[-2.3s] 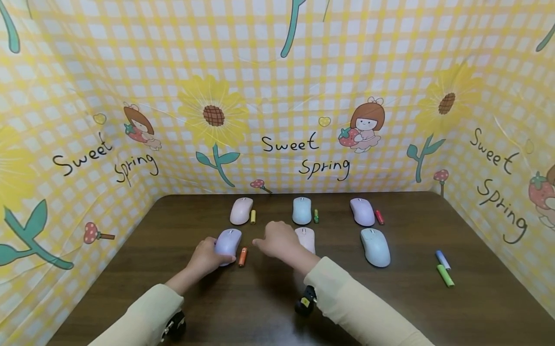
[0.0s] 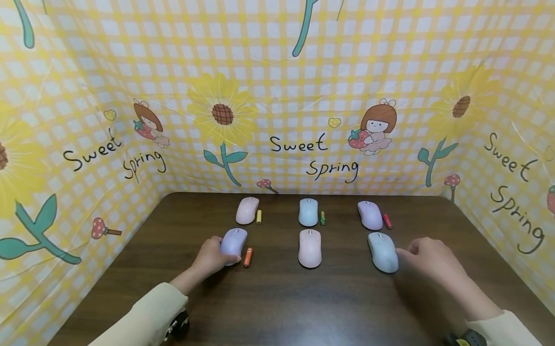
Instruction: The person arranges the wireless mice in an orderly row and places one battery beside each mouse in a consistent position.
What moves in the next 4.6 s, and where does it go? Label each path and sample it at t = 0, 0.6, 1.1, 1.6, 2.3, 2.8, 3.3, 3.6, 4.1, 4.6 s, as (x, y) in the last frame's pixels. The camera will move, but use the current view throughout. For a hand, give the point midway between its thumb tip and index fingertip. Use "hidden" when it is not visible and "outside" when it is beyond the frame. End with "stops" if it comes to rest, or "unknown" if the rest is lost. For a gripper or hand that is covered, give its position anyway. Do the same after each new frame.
light green battery: (457, 284) (457, 284) (457, 284) (455, 281) (455, 281) (454, 282) (449, 277) (441, 268) (422, 255) (389, 247)
right hand: (391, 256) (421, 265) (442, 281) (445, 293) (446, 292) (446, 293) (443, 288) (436, 281) (414, 268) (382, 261)

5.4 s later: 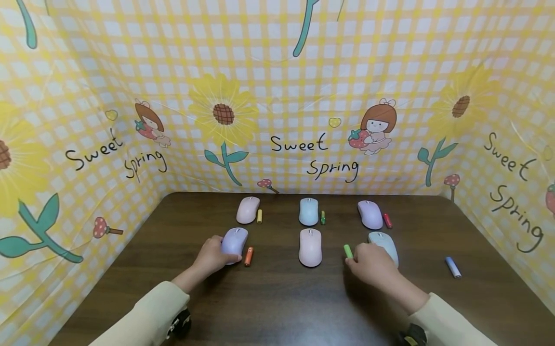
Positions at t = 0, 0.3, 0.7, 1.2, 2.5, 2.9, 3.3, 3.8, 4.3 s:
light green battery: (349, 253) (339, 254) (331, 256) stops
right hand: (342, 262) (333, 263) (325, 264) (320, 265) (317, 264) (317, 265) (321, 266) (335, 247) (362, 241)

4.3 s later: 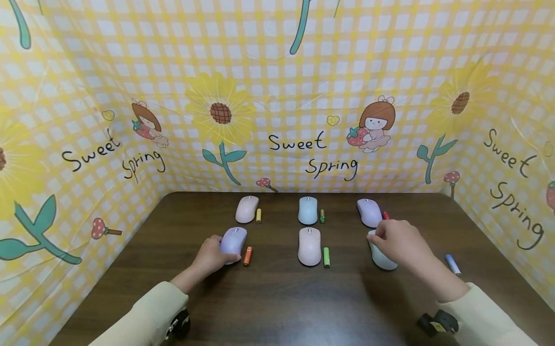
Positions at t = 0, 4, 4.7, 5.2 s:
blue battery: (453, 263) (452, 258) (434, 248) (417, 254)
right hand: (361, 240) (443, 265) (427, 258) (410, 264)

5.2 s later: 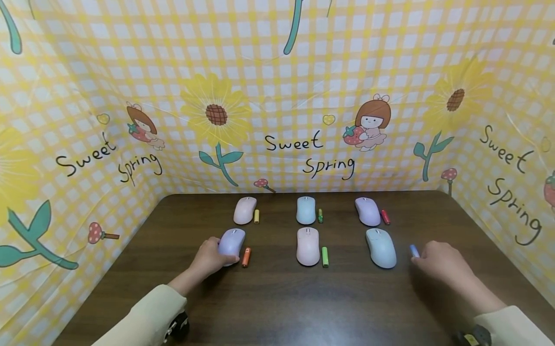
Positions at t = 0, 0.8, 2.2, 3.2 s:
blue battery: (415, 252) (403, 259) stops
right hand: (409, 262) (397, 267) stops

